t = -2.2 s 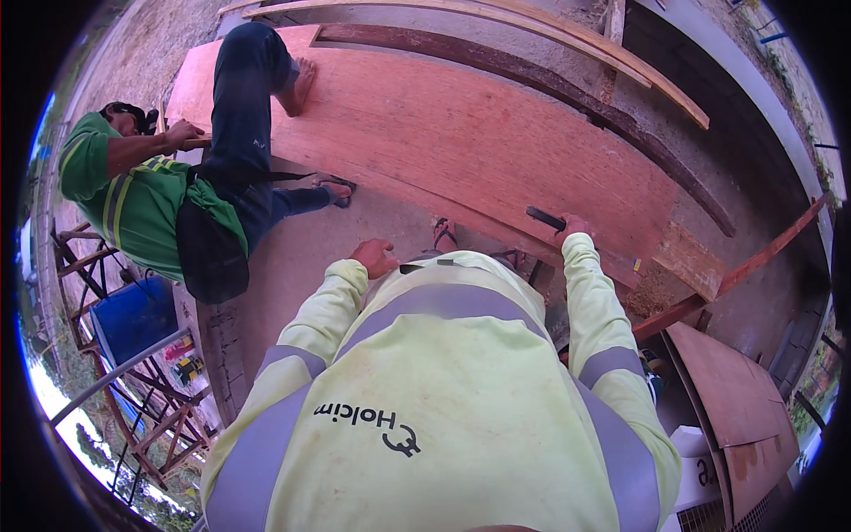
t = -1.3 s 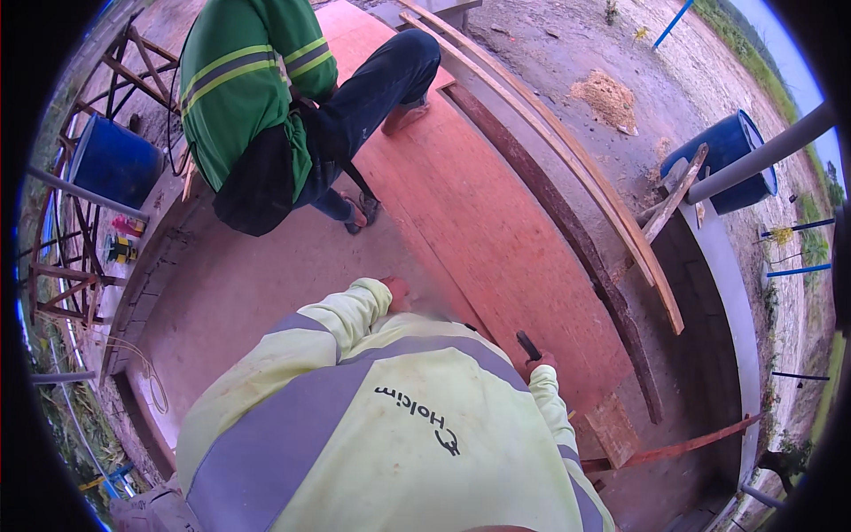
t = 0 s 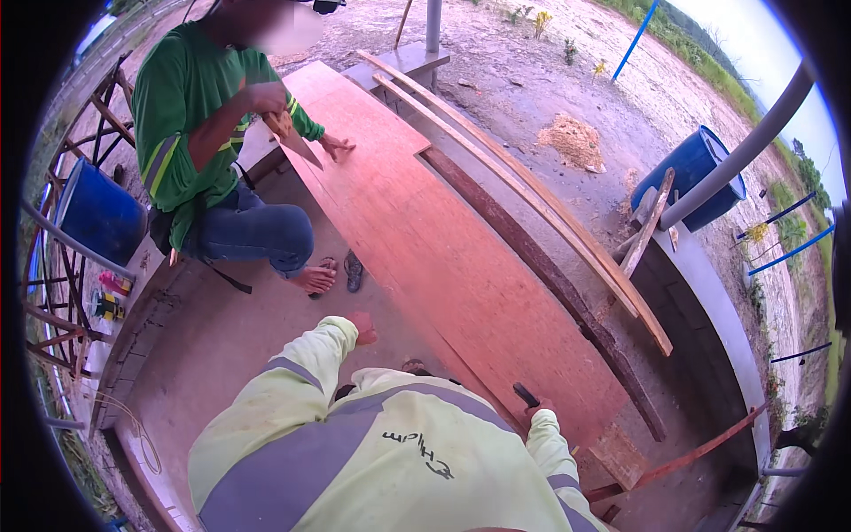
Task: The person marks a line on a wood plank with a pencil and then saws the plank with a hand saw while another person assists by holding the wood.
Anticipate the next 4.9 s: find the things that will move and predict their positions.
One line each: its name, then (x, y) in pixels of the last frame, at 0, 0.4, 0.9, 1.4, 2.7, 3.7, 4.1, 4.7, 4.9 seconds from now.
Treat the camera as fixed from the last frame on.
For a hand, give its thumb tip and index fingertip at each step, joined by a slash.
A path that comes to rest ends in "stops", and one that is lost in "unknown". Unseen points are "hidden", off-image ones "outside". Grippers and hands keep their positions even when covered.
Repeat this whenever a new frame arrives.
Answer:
small black-handled hand saw: (525, 395) (525, 395) (523, 391) (521, 394) (528, 411) (531, 418) (535, 415) (530, 410) (525, 401)
left hand: (371, 335)/(366, 335) (382, 365)/(377, 364) (390, 371)/(386, 366) (381, 360)/(377, 353) (513, 414)/(527, 395) (527, 415)/(530, 410) (532, 415)/(532, 410) (528, 411)/(528, 405) (521, 399)/(521, 391)
right hand: (528, 410)/(534, 401) (526, 410)/(533, 402) (526, 407)/(531, 399) (523, 410)/(542, 397) (557, 448)/(561, 463) (555, 439)/(569, 457) (557, 435)/(569, 453) (558, 425)/(581, 446) (556, 425)/(580, 445)

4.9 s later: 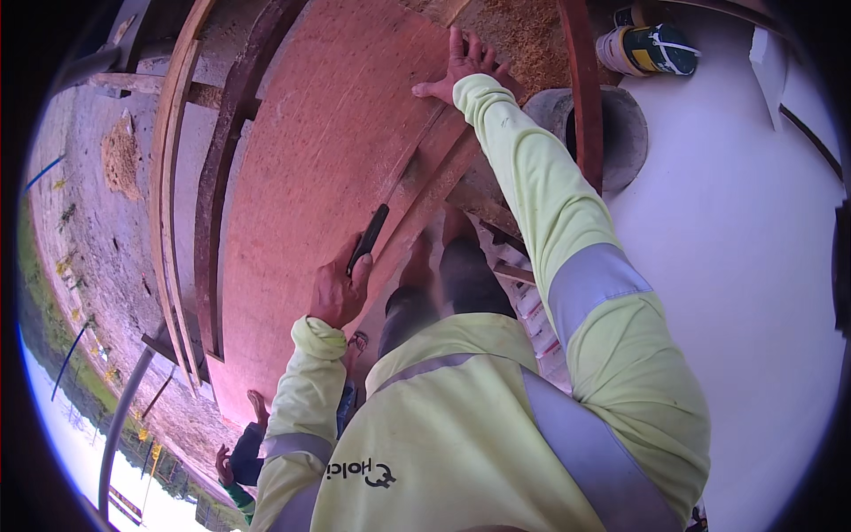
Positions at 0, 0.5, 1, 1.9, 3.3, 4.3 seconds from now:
small black-handled hand saw: (371, 233) (376, 226) (395, 193) (359, 254) (359, 250) (338, 447)
left hand: (365, 263)/(358, 242) (372, 250)/(367, 232) (387, 228)/(385, 211) (372, 295)/(362, 281) (372, 287)/(364, 280) (354, 494)/(343, 469)

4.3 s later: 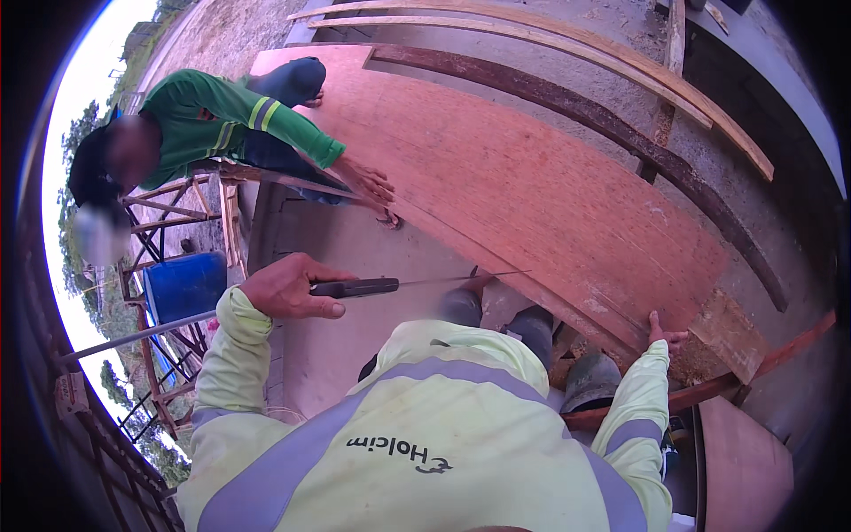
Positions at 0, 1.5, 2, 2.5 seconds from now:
small black-handled hand saw: (406, 283) (350, 354) (363, 340) (367, 342)
left hand: (346, 311)/(356, 280) (333, 373)/(333, 368) (342, 364)/(343, 352) (351, 363)/(351, 355)
right hand: (653, 315)/(690, 333) (634, 328)/(620, 322) (633, 339)/(630, 331) (638, 344)/(635, 334)

